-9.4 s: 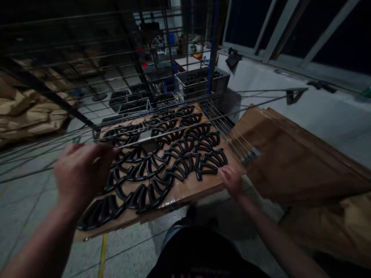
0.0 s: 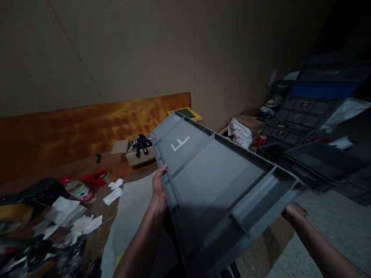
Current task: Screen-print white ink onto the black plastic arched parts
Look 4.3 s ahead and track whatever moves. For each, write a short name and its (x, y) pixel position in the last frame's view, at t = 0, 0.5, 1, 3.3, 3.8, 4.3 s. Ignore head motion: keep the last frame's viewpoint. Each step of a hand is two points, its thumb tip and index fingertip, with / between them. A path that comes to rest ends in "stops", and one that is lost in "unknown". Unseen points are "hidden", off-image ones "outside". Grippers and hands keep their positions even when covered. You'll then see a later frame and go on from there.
grey plastic crate marked F: (217, 185) (249, 160) (247, 158) (243, 158) stops
large white liner sheet: (136, 220) (136, 220) (136, 220) (183, 188) (214, 177) (215, 168)

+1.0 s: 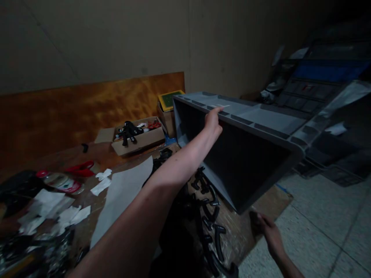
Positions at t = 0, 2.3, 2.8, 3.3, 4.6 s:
grey plastic crate marked F: (241, 147) (208, 142) stops
large white liner sheet: (123, 199) (173, 178) (206, 165) (208, 156) (208, 150)

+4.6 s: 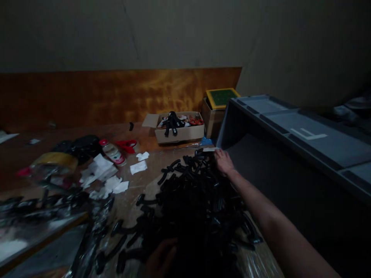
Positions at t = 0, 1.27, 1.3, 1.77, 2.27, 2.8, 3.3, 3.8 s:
pile of black plastic arched parts: (188, 212) (189, 208) (188, 209) (186, 226) (135, 262) stops
screen printing frame: (41, 243) (41, 243) (41, 243) (41, 243) (41, 243) (41, 243) outside outside
black plastic arched part: hidden hidden hidden hidden (119, 232) outside outside hidden
right hand: (219, 160)/(214, 155) (175, 255)/(171, 232) (174, 257)/(169, 232) (171, 261)/(162, 254) (139, 218)/(138, 211) outside outside unknown

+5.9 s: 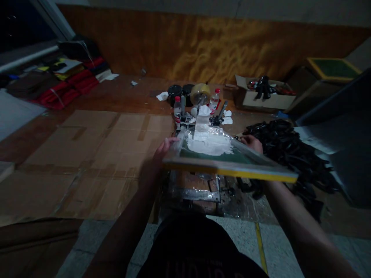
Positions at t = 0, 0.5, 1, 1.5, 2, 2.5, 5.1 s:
screen printing frame: (219, 153) (237, 130) (237, 130) (237, 130) (205, 171) (201, 169) (209, 166)
black plastic arched part: hidden (187, 173) (149, 172) stops
black plastic arched part: hidden hidden (228, 159) (194, 168) hidden hidden (139, 176)
small ink squeegee: (202, 126) (202, 126) (202, 126) (202, 126) (202, 126) (193, 172) (200, 134)
left hand: (168, 140)/(178, 142) (191, 173)/(197, 178) (154, 175)/(149, 175) (167, 135)/(171, 134) (176, 169)/(177, 164) (179, 174)/(177, 167) (171, 153)/(178, 156)
right hand: (240, 136)/(236, 138) (195, 176)/(196, 174) (231, 165)/(225, 162) (204, 171)/(195, 165) (226, 147)/(224, 141) (203, 174)/(198, 175) unknown

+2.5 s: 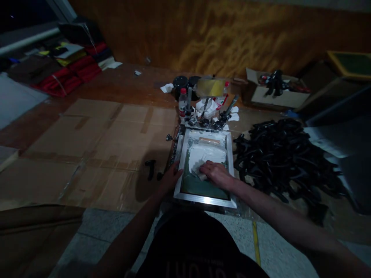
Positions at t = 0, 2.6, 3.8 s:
screen printing frame: (206, 167) (218, 165) (207, 168)
small ink squeegee: (201, 171) (207, 129) (204, 160)
left hand: (182, 170)/(180, 162) (176, 148)/(183, 151) (182, 168)/(180, 161)

